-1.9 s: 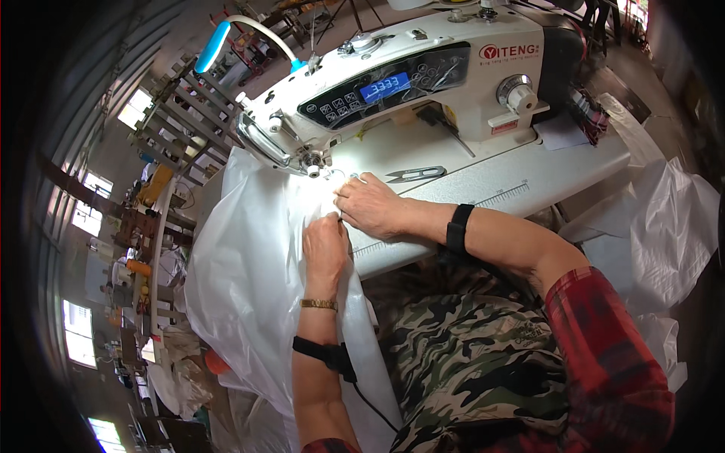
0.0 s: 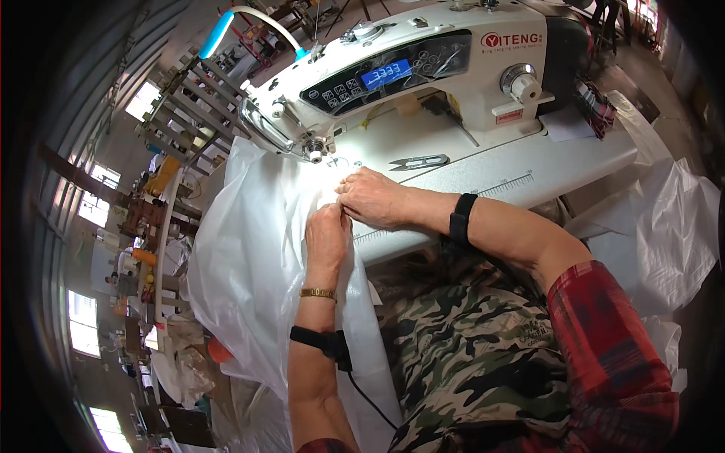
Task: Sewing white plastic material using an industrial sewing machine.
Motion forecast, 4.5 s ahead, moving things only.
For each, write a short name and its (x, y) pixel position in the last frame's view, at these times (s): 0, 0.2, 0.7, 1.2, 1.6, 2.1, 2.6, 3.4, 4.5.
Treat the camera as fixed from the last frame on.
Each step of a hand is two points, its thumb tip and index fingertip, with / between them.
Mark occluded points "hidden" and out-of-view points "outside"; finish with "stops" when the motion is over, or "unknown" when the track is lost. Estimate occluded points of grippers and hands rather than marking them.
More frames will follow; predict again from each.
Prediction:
white plastic sheet with clear liner: (258, 255) (256, 256) (283, 278) (228, 306) (240, 264) (244, 264) (239, 260) (243, 261) (243, 263)
left hand: (342, 213)/(340, 214) (343, 216)/(342, 216) (421, 317)/(408, 300) (291, 355)/(283, 354) (364, 326)/(362, 319) (357, 236)/(352, 235) (346, 218)/(345, 218) (339, 195)/(339, 197) (338, 195)/(339, 190)
right hand: (347, 212)/(352, 205) (348, 209)/(356, 205) (354, 207)/(353, 201) (349, 210)/(352, 202) (348, 212)/(353, 205) (357, 203)/(351, 203) (352, 201)/(351, 194) (351, 175)/(348, 173) (355, 138)/(353, 126)

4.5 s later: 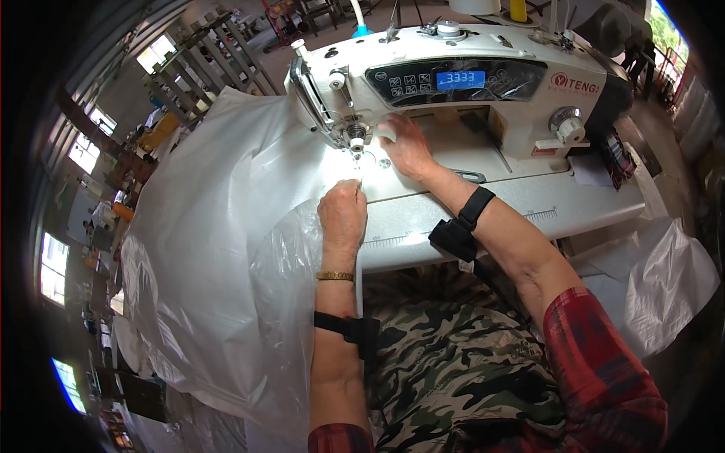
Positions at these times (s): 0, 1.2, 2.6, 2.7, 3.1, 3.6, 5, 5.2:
left hand: (356, 190)/(356, 184) (352, 191)/(352, 184) (360, 193)/(359, 189) (360, 194)/(360, 189) (358, 194)/(357, 189) (353, 195)/(353, 188) (352, 199)/(353, 193) (353, 208)/(354, 199)
right hand: (383, 134)/(383, 122) (360, 150)/(362, 126) (368, 153)/(375, 135) (368, 153)/(373, 135) (364, 155)/(372, 138) (360, 158)/(368, 136) (359, 149)/(370, 131) (360, 147)/(368, 129)

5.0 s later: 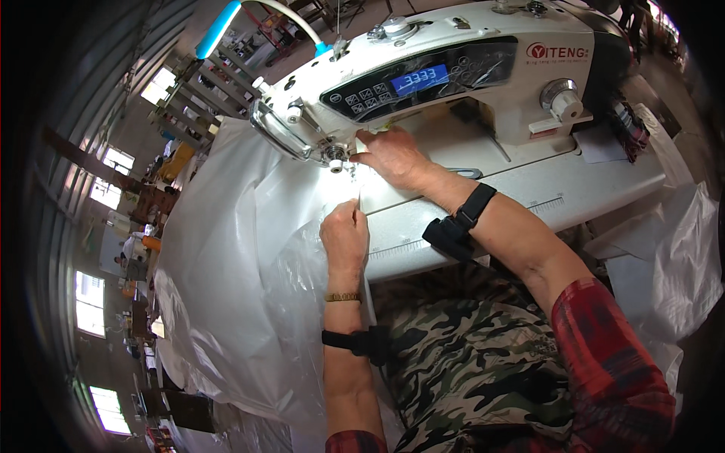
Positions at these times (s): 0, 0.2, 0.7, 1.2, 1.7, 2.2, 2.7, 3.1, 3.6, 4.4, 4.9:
white plastic sheet with clear liner: (249, 266) (251, 267) (249, 270) (248, 273) (251, 286) (263, 305) (293, 338) (296, 369) (314, 359) (301, 367) (312, 358)
left hand: (355, 211)/(356, 204) (357, 220)/(357, 210) (357, 215)/(358, 213) (360, 202)/(360, 205) (363, 198)/(364, 199) (381, 283)/(354, 260) (396, 376)/(394, 370) (392, 430)/(389, 420) (364, 417)/(355, 405) (369, 402)/(372, 401) (372, 393)/(375, 391)
right hand: (352, 161)/(362, 140) (353, 159)/(360, 138) (354, 164)/(360, 140) (360, 171)/(365, 142) (372, 178)/(372, 150) (393, 223)/(378, 194) (396, 348)/(381, 341) (412, 337)/(401, 342) (481, 248)/(471, 250) (409, 405)/(370, 390) (403, 376)/(410, 371)

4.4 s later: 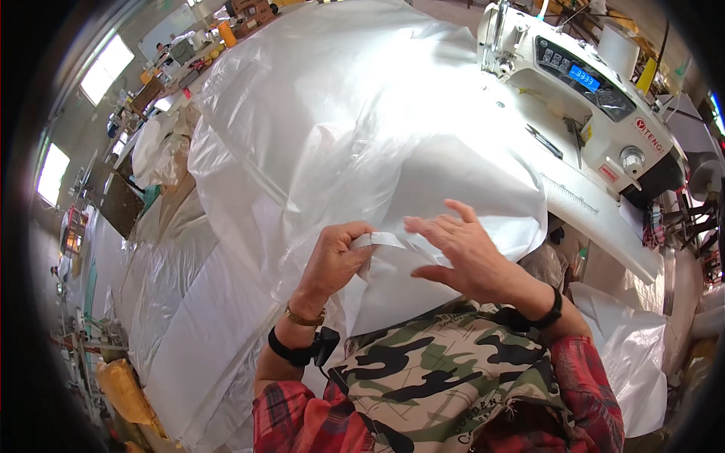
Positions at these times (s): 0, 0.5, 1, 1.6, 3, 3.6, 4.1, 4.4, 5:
white plastic sheet with clear liner: (351, 164) (356, 170) (345, 164) (361, 190) (331, 115) (339, 115) (304, 85) (310, 32) (345, 66)
left hand: (378, 243)/(380, 244) (377, 242)/(376, 245) (250, 211)/(261, 220) (174, 340)/(177, 345) (378, 232)/(376, 223) (359, 230)/(354, 220) (313, 113)/(305, 105) (320, 75)/(312, 71) (295, 161)/(285, 151)
right hand: (420, 264)/(408, 220) (421, 242)/(428, 242) (500, 211)/(505, 225) (637, 233)/(634, 235) (378, 189)/(379, 184) (430, 171)/(429, 164) (394, 173)/(395, 160) (378, 173)/(378, 157) (348, 153)/(346, 139)

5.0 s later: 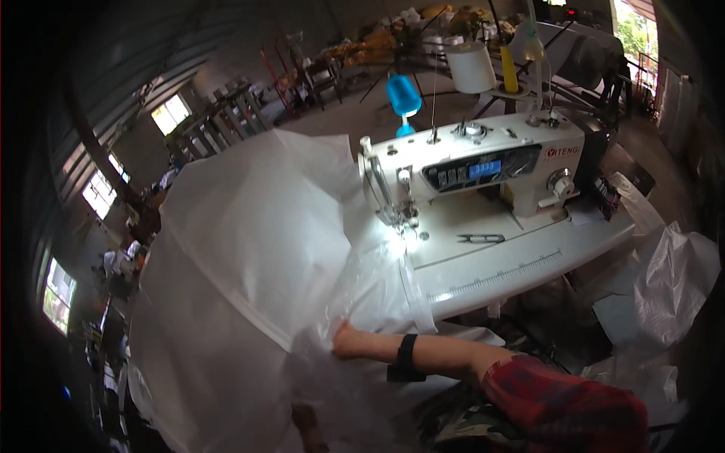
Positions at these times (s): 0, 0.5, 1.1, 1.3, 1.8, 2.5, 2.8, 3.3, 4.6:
white plastic sheet with clear liner: (272, 277) (307, 316) (302, 325) (314, 335) (309, 340) (318, 337) (313, 340) (310, 350) (320, 369)
left hand: (294, 383)/(280, 380) (422, 409)/(422, 405) outside outside/(264, 452) (365, 368)/(357, 351) (243, 345)/(248, 347) (232, 343)/(237, 346) (366, 382)/(362, 373) outside
right hand: (332, 353)/(320, 342) (429, 348)/(426, 337) (432, 364)/(427, 363) (457, 385)/(455, 391) (422, 397)/(410, 389) (383, 262)/(381, 265) (377, 257)/(372, 261) outside (395, 391)/(392, 390)

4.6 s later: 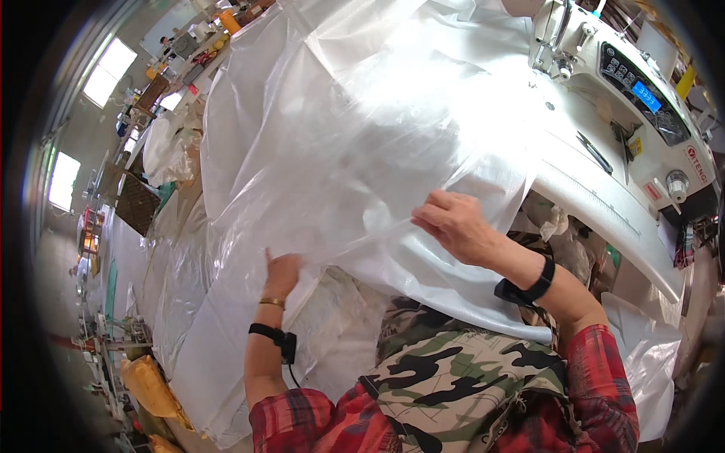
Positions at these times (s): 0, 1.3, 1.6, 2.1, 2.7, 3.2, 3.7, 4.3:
white plastic sheet with clear liner: (357, 159) (416, 135) (408, 134) (410, 136) (408, 133) (402, 139) (399, 96) (378, 126)
left hand: (292, 268)/(295, 264) (452, 240)/(453, 221) (447, 231)/(448, 232) (455, 234)/(452, 239) (485, 244)/(482, 247) (475, 250)/(465, 254) (454, 228)/(451, 226) (459, 264)/(461, 266)
right hand: (423, 222)/(422, 218) (434, 319)/(429, 308) (450, 241)/(449, 250) (506, 223)/(517, 214) (472, 278)/(467, 284) (455, 309)/(460, 304) (429, 193)/(430, 181) (492, 226)/(488, 218)

